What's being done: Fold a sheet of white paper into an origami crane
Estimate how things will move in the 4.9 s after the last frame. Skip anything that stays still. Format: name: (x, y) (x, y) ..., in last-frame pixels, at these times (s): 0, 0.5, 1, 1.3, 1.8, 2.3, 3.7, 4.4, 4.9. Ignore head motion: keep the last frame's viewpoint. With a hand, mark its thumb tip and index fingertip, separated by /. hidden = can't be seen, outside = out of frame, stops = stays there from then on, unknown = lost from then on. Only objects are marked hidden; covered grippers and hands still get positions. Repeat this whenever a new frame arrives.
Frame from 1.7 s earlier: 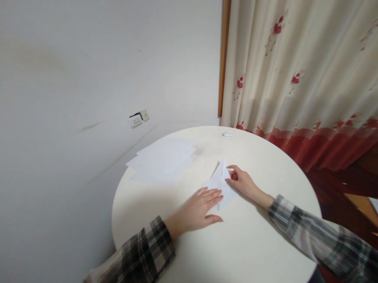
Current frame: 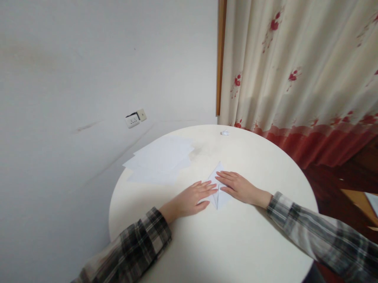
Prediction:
right hand: (222, 189)/(215, 179) (223, 189)/(216, 178) (222, 189)/(217, 180) (224, 190)/(217, 180) (223, 192)/(215, 183) (223, 191)/(212, 187) stops

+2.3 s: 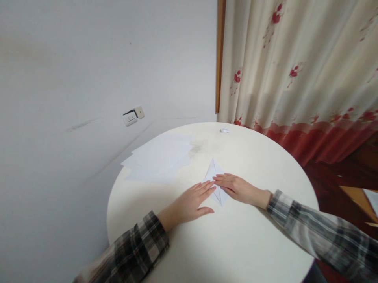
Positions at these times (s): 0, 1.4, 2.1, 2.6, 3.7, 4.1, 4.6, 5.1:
left hand: (214, 213)/(217, 188) (221, 228)/(221, 197) (219, 217)/(222, 193) (220, 226)/(221, 196) (217, 223)/(223, 201) (216, 225)/(224, 205) (216, 219)/(224, 199) (217, 223)/(224, 203)

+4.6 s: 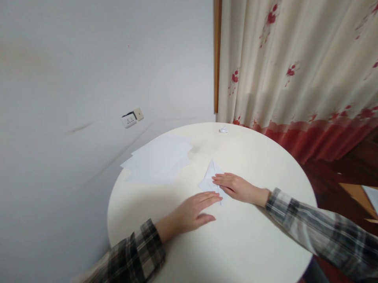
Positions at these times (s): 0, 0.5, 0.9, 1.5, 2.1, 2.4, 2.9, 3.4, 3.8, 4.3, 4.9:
left hand: (216, 221)/(223, 200) (217, 224)/(224, 204) (217, 210)/(219, 189) (215, 220)/(218, 195) (221, 232)/(220, 196) (221, 235)/(220, 198) unknown

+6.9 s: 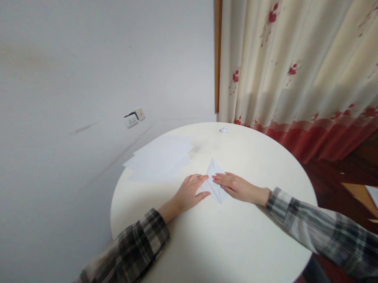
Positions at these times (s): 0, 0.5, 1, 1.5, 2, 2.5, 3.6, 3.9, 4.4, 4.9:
folded white origami paper: (215, 182) (215, 182) (215, 182) (215, 182) (207, 163) (209, 155) (211, 178) (212, 177) (213, 172) (211, 174)
left hand: (210, 195)/(210, 180) (214, 191)/(213, 178) (213, 172)/(215, 165) (217, 196)/(216, 174) (200, 163)/(202, 159) (195, 154)/(211, 158) (212, 199)/(211, 173) (212, 189)/(212, 175) (219, 184)/(219, 186) (220, 189)/(222, 177)
right hand: (223, 187)/(212, 183) (223, 188)/(212, 180) (222, 188)/(211, 182) (221, 174)/(219, 168) (216, 160)/(218, 149) (207, 167)/(207, 153) (221, 198)/(212, 169) (221, 194)/(213, 170) (219, 174)/(215, 172) (223, 181)/(212, 170)

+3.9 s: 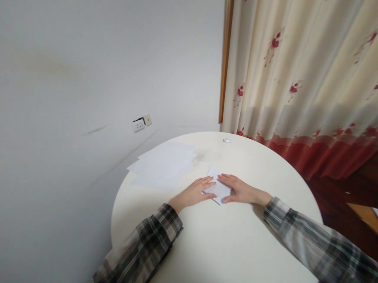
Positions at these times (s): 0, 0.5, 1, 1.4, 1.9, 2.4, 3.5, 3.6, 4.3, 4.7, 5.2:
left hand: (215, 197)/(216, 184) (223, 193)/(223, 195) (223, 199)/(225, 186) (224, 196)/(224, 183) (213, 187)/(219, 176) (215, 193)/(220, 187) (220, 198)/(222, 188) (220, 198)/(222, 188) (221, 202)/(221, 186) (223, 204)/(221, 182) (222, 206)/(220, 185)
right hand: (225, 204)/(217, 179) (223, 183)/(219, 181) (227, 190)/(216, 179) (226, 175)/(222, 172) (237, 180)/(228, 181) (229, 188)/(223, 187) (223, 184)/(220, 184) (223, 183)/(220, 183) (227, 184)/(224, 184) (222, 185)/(221, 185) (221, 186)/(218, 187)

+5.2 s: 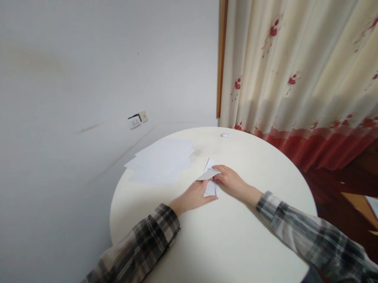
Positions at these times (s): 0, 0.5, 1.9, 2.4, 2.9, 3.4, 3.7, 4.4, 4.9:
left hand: (216, 199)/(214, 178) (214, 198)/(216, 187) (214, 201)/(222, 190) (214, 200)/(221, 191) (214, 202)/(222, 198) (214, 202)/(222, 200) (214, 202)/(222, 200) (215, 201)/(222, 195) (215, 201)/(222, 192)

